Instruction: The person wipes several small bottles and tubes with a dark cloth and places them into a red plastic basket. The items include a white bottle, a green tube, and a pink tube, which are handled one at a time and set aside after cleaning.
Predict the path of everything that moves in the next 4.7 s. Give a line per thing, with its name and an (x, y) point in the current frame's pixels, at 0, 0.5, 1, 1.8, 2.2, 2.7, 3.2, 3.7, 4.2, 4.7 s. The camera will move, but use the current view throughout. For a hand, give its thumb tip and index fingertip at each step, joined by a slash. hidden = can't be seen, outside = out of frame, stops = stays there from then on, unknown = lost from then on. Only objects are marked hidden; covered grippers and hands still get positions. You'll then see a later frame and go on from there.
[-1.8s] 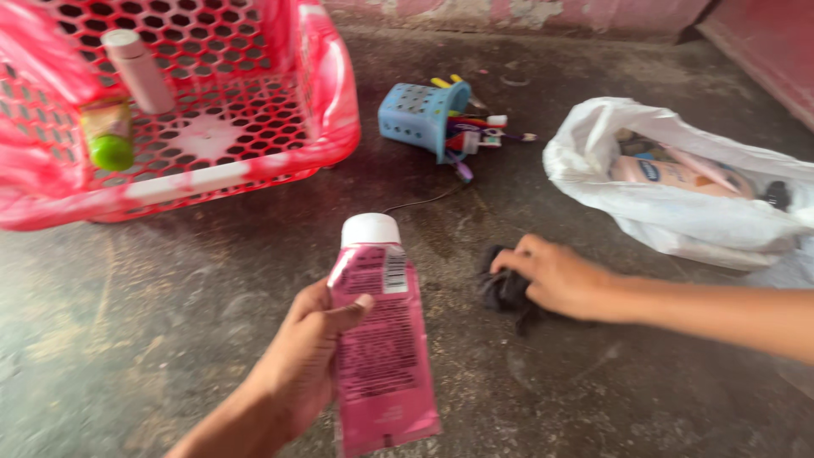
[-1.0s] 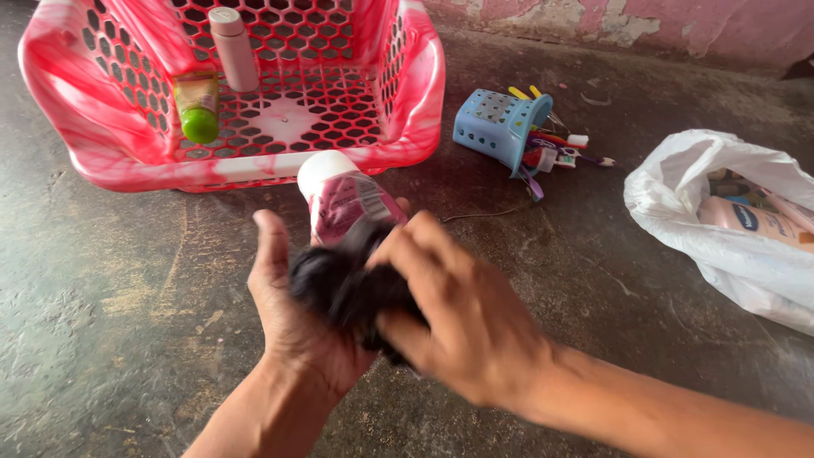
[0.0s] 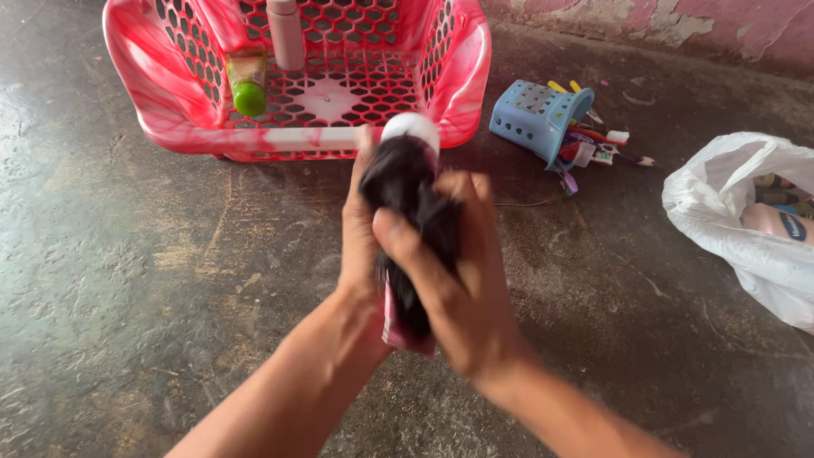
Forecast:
pink tube with white cap: (408, 242) (349, 202) (381, 269) hidden hidden (392, 279) (422, 267) (455, 253) (392, 320) (398, 247)
dark cloth: (410, 216) (329, 269) (557, 207) (427, 256) (419, 257) (534, 206) (412, 238) (491, 174) (399, 204) (516, 143)
left hand: (351, 148)/(405, 180) (286, 141)/(359, 145) (402, 221)/(401, 216) (380, 278)/(388, 258) (378, 305)/(380, 290) (404, 277)/(403, 261) (407, 297)/(412, 270) (446, 275)/(444, 256) (404, 268)/(415, 217) (407, 197)/(416, 191)
right hand: (393, 227)/(426, 214) (328, 266)/(331, 193) (555, 192)/(547, 171) (423, 216)/(429, 229) (430, 213)/(431, 255) (576, 122)/(538, 152) (430, 195)/(443, 221) (504, 147)/(464, 171) (399, 234)/(436, 141) (499, 153)/(509, 133)

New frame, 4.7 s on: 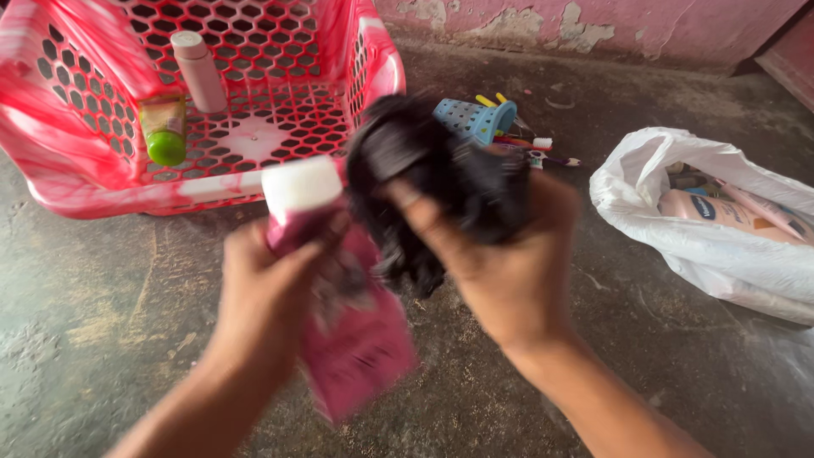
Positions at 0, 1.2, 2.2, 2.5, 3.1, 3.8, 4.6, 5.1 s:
pink tube with white cap: (340, 290) (324, 325) (234, 268) (256, 237) (267, 205) (268, 233) (299, 298) (239, 257)
dark cloth: (426, 184) (371, 181) (362, 363) (270, 296) (305, 249) (330, 267) (301, 214) (323, 402)
left hand: (343, 238)/(352, 230) (365, 259)/(350, 264) (107, 217)/(208, 192) (209, 239)/(276, 225) (239, 200)/(308, 192) (150, 187)/(255, 155) (209, 227)/(313, 201) (105, 193)/(239, 165)
right hand: (408, 198)/(420, 174) (333, 235)/(377, 183) (374, 359)/(352, 296) (319, 328)/(316, 228) (320, 266)/(313, 235) (340, 302)/(350, 219) (317, 246)/(332, 198) (325, 417)/(310, 363)

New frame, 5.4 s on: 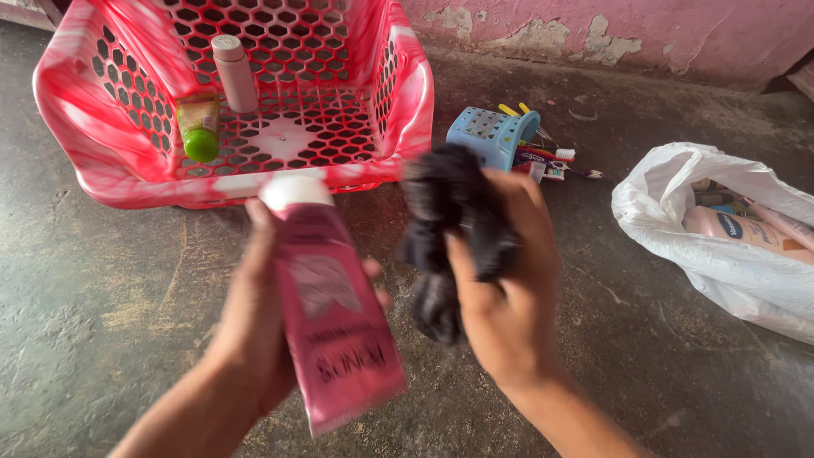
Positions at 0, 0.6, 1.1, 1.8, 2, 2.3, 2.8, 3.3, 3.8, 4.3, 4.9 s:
pink tube with white cap: (328, 303) (371, 324) (331, 308) (380, 256) (402, 263) (361, 328) (400, 325) (289, 247) (298, 200) (308, 260) (336, 322)
dark cloth: (455, 229) (385, 168) (333, 180) (488, 285) (447, 264) (405, 244) (440, 221) (290, 326) (319, 240) (387, 234) (321, 208)
left hand: (252, 205)/(343, 220) (367, 202)/(430, 250) (373, 253)/(376, 225) (371, 298)/(377, 179) (393, 328)/(365, 161) (406, 327)/(420, 250) (433, 302)/(441, 255) (241, 184)/(328, 203) (263, 190)/(336, 184) (199, 209)/(271, 182) (256, 220)/(353, 207)
right hand: (443, 235)/(454, 196) (366, 190)/(391, 131) (359, 201)/(358, 130) (442, 233)/(405, 250) (442, 200)/(397, 218) (379, 206)/(409, 185) (446, 144)/(423, 175) (331, 388)/(343, 314) (339, 284)/(342, 228) (383, 261)/(376, 239) (338, 232)/(358, 150)

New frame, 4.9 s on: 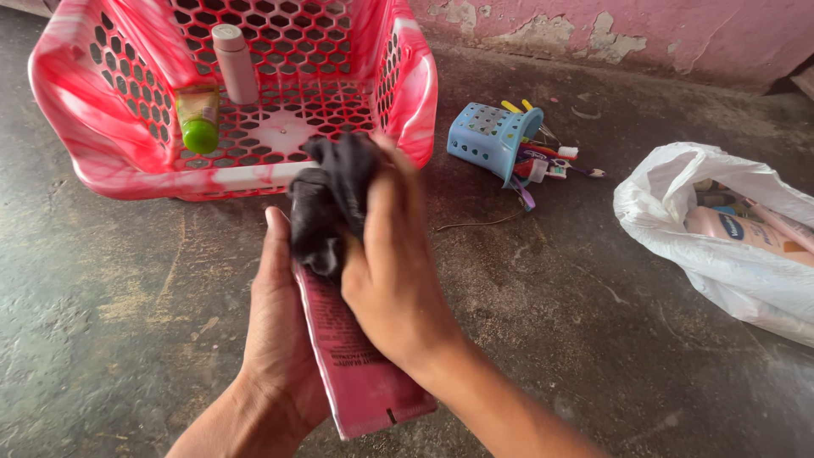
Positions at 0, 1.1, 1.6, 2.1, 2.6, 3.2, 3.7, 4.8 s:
pink tube with white cap: (346, 318) (256, 317) (254, 296) (295, 257) (373, 346) (301, 245) (319, 256) (314, 238)
dark cloth: (333, 201) (376, 265) (372, 284) (394, 386) (342, 270) (303, 319) (394, 265) (361, 307)
left hand: (267, 213)/(365, 201) (365, 333)/(366, 276) (361, 327)/(356, 188) (367, 309)/(431, 213) (359, 234)/(400, 236) (214, 199)/(289, 186) (204, 194)/(269, 203) (220, 150)/(324, 158)
right hand: (350, 226)/(373, 142) (387, 263)/(391, 248) (402, 306)/(400, 237) (404, 262)/(372, 328) (387, 283)/(385, 230) (351, 356)/(357, 292) (409, 302)/(426, 277) (410, 328)/(412, 292)

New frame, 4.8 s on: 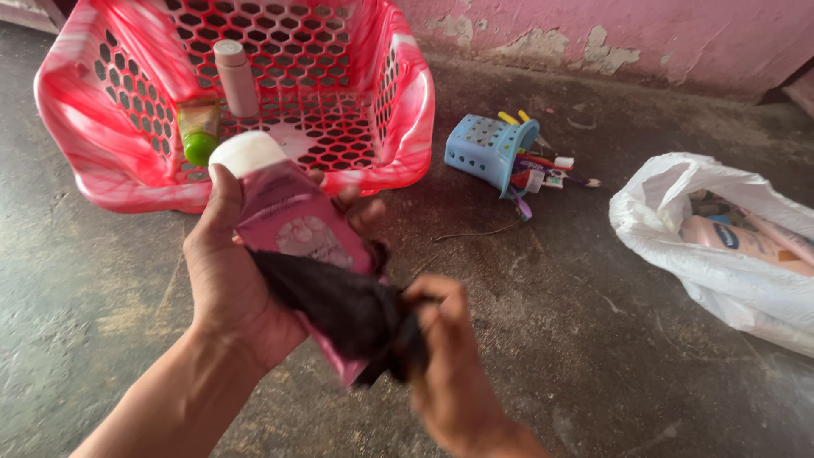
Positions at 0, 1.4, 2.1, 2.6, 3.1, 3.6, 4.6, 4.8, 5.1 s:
pink tube with white cap: (303, 248) (269, 324) (328, 325) (291, 259) (274, 251) (262, 322) (217, 258) (267, 306) (399, 234)
dark cloth: (350, 316) (354, 305) (454, 249) (296, 369) (518, 239) (642, 170) (450, 340) (516, 261) (365, 287)
left hand: (210, 162)/(313, 169) (362, 341)/(366, 258) (315, 241)/(347, 253) (196, 194)/(300, 189) (146, 235)/(217, 193) (220, 236)/(288, 257) (209, 192)/(243, 168) (257, 206)/(308, 193) (343, 193)/(415, 207)
right hand: (398, 336)/(400, 300) (364, 297)/(371, 252) (470, 233)/(444, 222) (360, 391)/(315, 331) (583, 215)/(523, 182) (696, 113)/(669, 115) (468, 322)/(452, 315) (556, 206)/(537, 217) (358, 286)/(360, 232)

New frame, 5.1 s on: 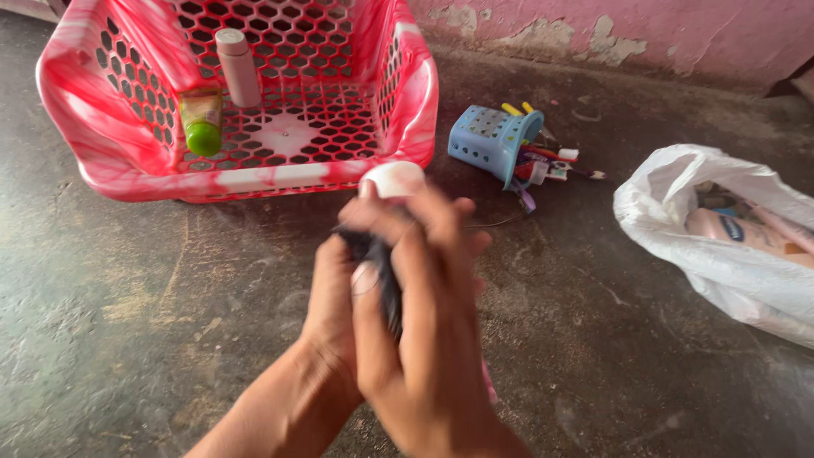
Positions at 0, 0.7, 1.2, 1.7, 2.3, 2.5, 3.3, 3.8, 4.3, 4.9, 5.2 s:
pink tube with white cap: (407, 223) (289, 239) (395, 313) (284, 291) (284, 275) (314, 278) (293, 258) (364, 265) (351, 299) (295, 242) (300, 291)
dark cloth: (375, 274) (379, 307) (406, 252) (422, 266) (437, 382) (433, 369) (286, 320) (373, 269) (347, 263) (343, 285) (486, 260)
left hand: (350, 181)/(423, 196) (235, 154)/(306, 158) (403, 317)/(414, 272) (350, 330)/(383, 254) (362, 340)/(385, 282) (354, 333)/(378, 251) (221, 206)/(302, 203) (290, 211)/(341, 230) (287, 206)/(373, 207) (187, 162)/(285, 159) (314, 234)/(323, 230)
right hand: (367, 272)/(370, 218) (392, 325)/(377, 281) (381, 231)/(384, 217) (418, 248)/(415, 273) (396, 292)/(368, 351) (424, 275)/(375, 334) (301, 379)/(319, 317) (394, 285)/(396, 237) (376, 257)/(392, 186) (394, 308)/(391, 255) (507, 232)/(494, 215)

